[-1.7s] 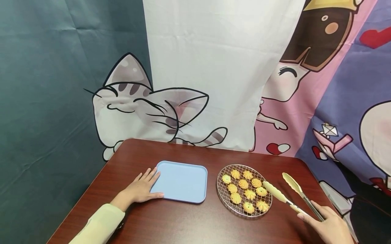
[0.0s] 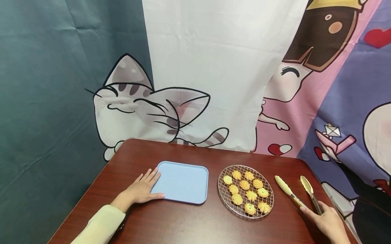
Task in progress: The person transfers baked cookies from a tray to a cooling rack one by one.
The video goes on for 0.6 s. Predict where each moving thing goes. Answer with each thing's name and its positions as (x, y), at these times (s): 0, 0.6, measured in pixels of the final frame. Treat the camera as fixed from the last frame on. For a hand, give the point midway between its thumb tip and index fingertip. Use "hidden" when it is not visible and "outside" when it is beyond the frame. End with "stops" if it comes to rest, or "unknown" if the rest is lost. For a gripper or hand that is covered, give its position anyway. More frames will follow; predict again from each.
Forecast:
right hand: (312, 206) (308, 214)

